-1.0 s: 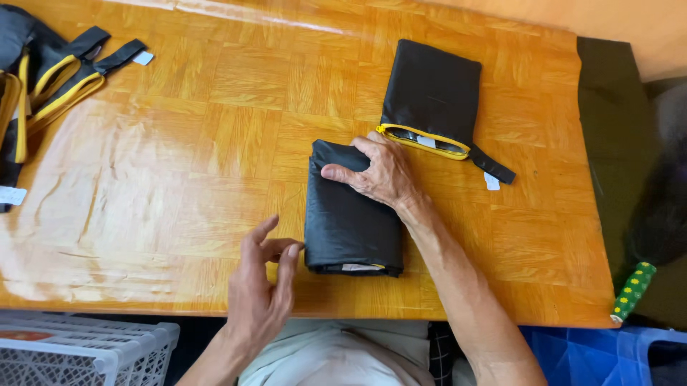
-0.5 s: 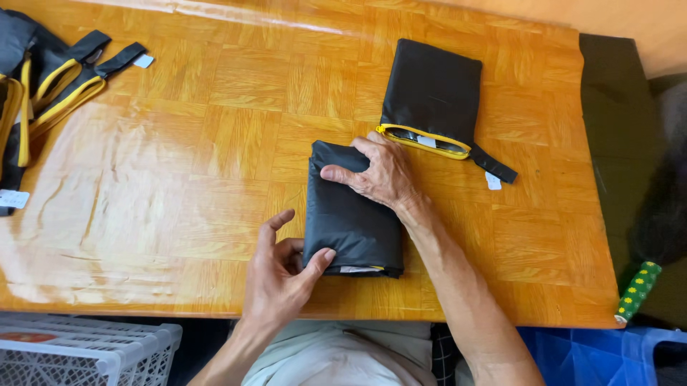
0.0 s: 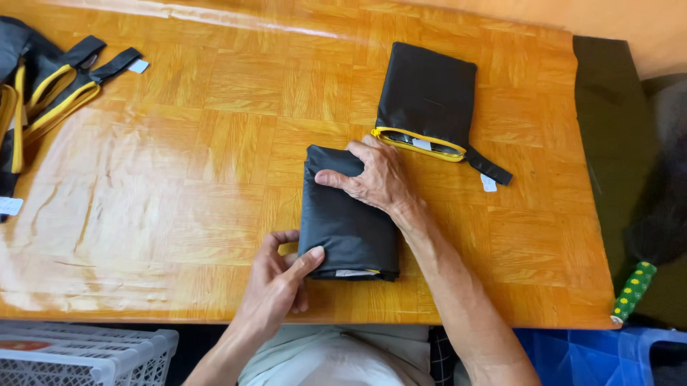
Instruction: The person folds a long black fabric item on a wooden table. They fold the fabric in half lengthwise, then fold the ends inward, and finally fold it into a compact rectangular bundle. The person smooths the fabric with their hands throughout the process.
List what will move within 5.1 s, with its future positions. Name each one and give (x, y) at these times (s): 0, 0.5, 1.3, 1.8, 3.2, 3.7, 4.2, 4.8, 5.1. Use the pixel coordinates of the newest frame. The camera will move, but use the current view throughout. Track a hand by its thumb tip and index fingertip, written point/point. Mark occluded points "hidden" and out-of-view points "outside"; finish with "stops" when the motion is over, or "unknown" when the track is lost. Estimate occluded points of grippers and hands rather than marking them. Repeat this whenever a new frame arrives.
folded black fabric bundle: (348, 217) (349, 217) (360, 170) (380, 158) (383, 176) (380, 192) (395, 183) (378, 168) (332, 86)
left hand: (320, 247)/(305, 240) (326, 199)/(300, 214) (349, 154)/(340, 135) (371, 150)/(358, 123) (363, 173)/(362, 150) (384, 182)/(363, 160) (374, 164)/(351, 173) (366, 162)/(345, 160) (322, 139)/(299, 104)
right hand: (318, 179)/(358, 169) (319, 180)/(349, 166) (384, 117)/(421, 89) (389, 141)/(413, 111) (311, 174)/(354, 124) (327, 98)/(364, 132) (361, 86)/(370, 119) (353, 55)/(376, 95) (287, 112)/(351, 94)

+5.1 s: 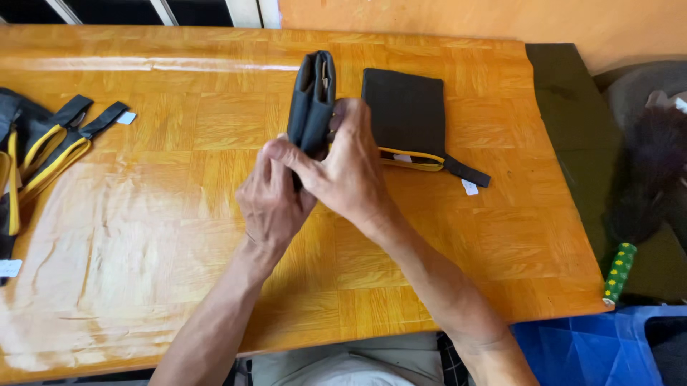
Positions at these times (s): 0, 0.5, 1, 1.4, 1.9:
folded black fabric bundle: (312, 120) (317, 151) (314, 168) (317, 169) (325, 198)
left hand: (309, 168)/(284, 139) (305, 146)/(263, 113) (322, 155)/(242, 110) (313, 160)/(296, 150) (304, 158)/(253, 126)
right hand: (274, 149)/(330, 125) (342, 115)/(347, 98) (355, 113)/(349, 115) (367, 127)/(353, 118) (334, 124)/(348, 141)

